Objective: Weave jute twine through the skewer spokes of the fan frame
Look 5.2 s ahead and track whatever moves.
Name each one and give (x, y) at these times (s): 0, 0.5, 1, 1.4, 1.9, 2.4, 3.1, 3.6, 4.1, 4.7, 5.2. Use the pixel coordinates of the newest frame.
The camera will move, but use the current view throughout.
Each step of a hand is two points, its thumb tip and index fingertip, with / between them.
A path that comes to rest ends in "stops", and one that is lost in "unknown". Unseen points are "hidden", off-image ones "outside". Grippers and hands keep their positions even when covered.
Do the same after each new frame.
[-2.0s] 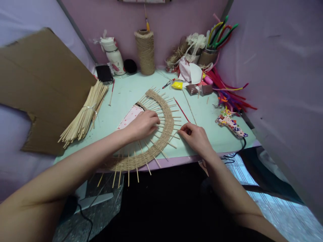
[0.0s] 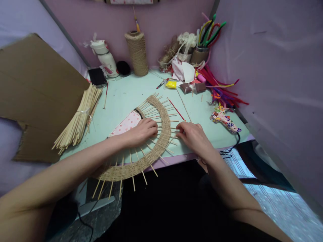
jute twine strand: (177, 132) (176, 134) (177, 132) (179, 132) (178, 133) (174, 123) (173, 124) stops
left hand: (155, 133)/(155, 137) (158, 133)/(158, 134) (158, 132)/(155, 132) (156, 132)/(154, 132) (155, 134)/(152, 135) (158, 129)/(157, 131) (160, 135)/(171, 133) (165, 152)/(166, 136) (165, 144)/(165, 136) (125, 124)/(121, 117) (128, 116)/(127, 123)
right hand: (178, 132)/(177, 131) (177, 132)/(179, 133) (177, 130)/(182, 126) (177, 132)/(182, 129) (179, 131)/(180, 128) (174, 122)/(176, 122) (172, 123)/(175, 125) stops

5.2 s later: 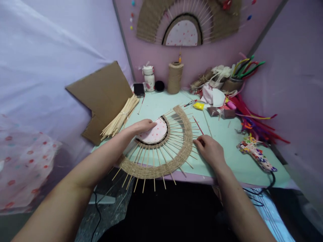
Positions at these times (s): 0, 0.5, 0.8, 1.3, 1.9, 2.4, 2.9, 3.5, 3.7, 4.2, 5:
semicircular skewer fan frame: (157, 147) (164, 130) (162, 135) (161, 143) (165, 143) stops
jute twine strand: (194, 141) (205, 148) (198, 155) (195, 164) (194, 163) (195, 163) (196, 162) (198, 163) (198, 165) (199, 167) (211, 166)
thin red stick: (198, 126) (198, 126) (198, 126) (198, 126) (203, 128) (220, 117) stops
left hand: (157, 124)/(153, 129) (173, 108)/(165, 115) (174, 114)/(167, 120) (175, 122)/(168, 125) (198, 119)/(198, 119) (204, 113)/(208, 107) (189, 211)/(192, 207) (187, 177)/(191, 174) (187, 175)/(191, 174) (181, 170)/(185, 169) (178, 171)/(184, 170)
right hand: (195, 139)/(197, 143) (204, 147)/(205, 151) (200, 156)/(200, 160) (196, 163)/(197, 167) (195, 162)/(197, 167) (196, 162)/(197, 167) (196, 161)/(197, 165) (198, 162)/(200, 166) (199, 165)/(200, 169) (200, 168)/(201, 164) (211, 167)/(213, 167)

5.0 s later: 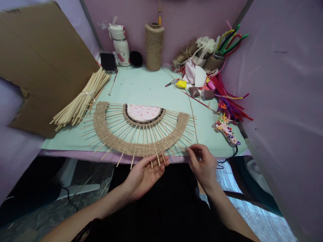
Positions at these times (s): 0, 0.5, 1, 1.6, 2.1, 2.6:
jute twine strand: (188, 148) (186, 142) (185, 142) (188, 144) (188, 147) (184, 139)
left hand: (157, 156)/(163, 155) (155, 158)/(162, 156) (150, 160)/(159, 157) (147, 160)/(156, 158) (145, 163)/(153, 161) (147, 163)/(154, 161)
right hand: (188, 148)/(190, 148) (185, 143)/(186, 143) (186, 143)/(187, 142) (188, 144)/(190, 145) (193, 149)/(187, 149) (185, 138)/(188, 141)

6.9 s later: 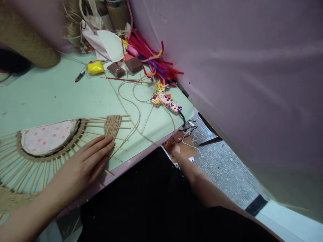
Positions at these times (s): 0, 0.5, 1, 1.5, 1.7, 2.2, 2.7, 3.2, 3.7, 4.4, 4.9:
semicircular skewer fan frame: (52, 161) (50, 162) (51, 164) (48, 168) (51, 166) (55, 165) (53, 165) (52, 166) (54, 165) (54, 163) (54, 162)
jute twine strand: (139, 120) (139, 120) (139, 120) (139, 131) (137, 135) (138, 133) (136, 134) (128, 128) (131, 124) (140, 126) (134, 116)
left hand: (107, 159)/(118, 143) (108, 159)/(118, 142) (107, 159)/(117, 145) (96, 156)/(110, 141) (96, 156)/(110, 140) (96, 155)/(110, 140) (92, 155)/(108, 140) (92, 155)/(109, 143) (105, 147)/(120, 144) (106, 141)/(119, 141) (107, 142)/(119, 141)

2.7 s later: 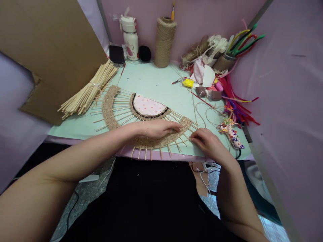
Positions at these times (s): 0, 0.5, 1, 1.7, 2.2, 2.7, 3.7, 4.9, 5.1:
jute twine strand: (190, 138) (187, 130) (190, 129) (195, 134) (194, 125) (197, 132) (201, 140) (189, 142) (191, 143)
left hand: (174, 132)/(183, 129) (173, 132)/(182, 131) (180, 133)/(185, 137) (181, 129)/(185, 135) (182, 130)/(185, 135) (177, 127)/(184, 128) (160, 181)/(163, 175) (159, 170)/(165, 161) (158, 165)/(166, 162)
right hand: (192, 138)/(192, 141) (188, 131)/(188, 133) (194, 129)/(195, 130) (200, 133)/(199, 136) (198, 123)/(198, 125) (202, 130)/(202, 132) (206, 140)/(205, 135) (189, 143)/(187, 143) (192, 145)/(189, 145)

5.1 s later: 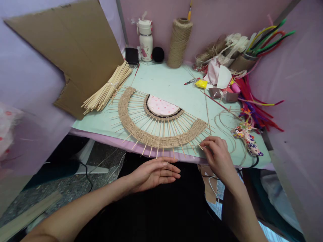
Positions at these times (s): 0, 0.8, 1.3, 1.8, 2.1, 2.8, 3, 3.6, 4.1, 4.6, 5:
jute twine strand: (201, 145) (195, 183) (182, 165) (180, 165) (178, 169) (184, 161) (183, 156) (195, 155) (194, 163) (196, 156) (197, 142)
left hand: (168, 163)/(176, 162) (170, 155)/(179, 162) (171, 155)/(179, 162) (170, 153)/(177, 163) (170, 153)/(177, 164) (170, 153)/(176, 165) (170, 153)/(176, 166) (166, 155)/(167, 173) (162, 153)/(161, 170) (160, 152)/(159, 168) (160, 149)/(161, 168)
right hand: (203, 146)/(200, 146) (198, 183)/(197, 187) (183, 165)/(180, 159) (181, 165)/(182, 173) (178, 169)/(179, 177) (185, 162)/(186, 167) (185, 158)/(188, 165) (196, 155)/(198, 158) (195, 166)/(195, 166) (197, 158)/(197, 159) (198, 142)/(199, 145)

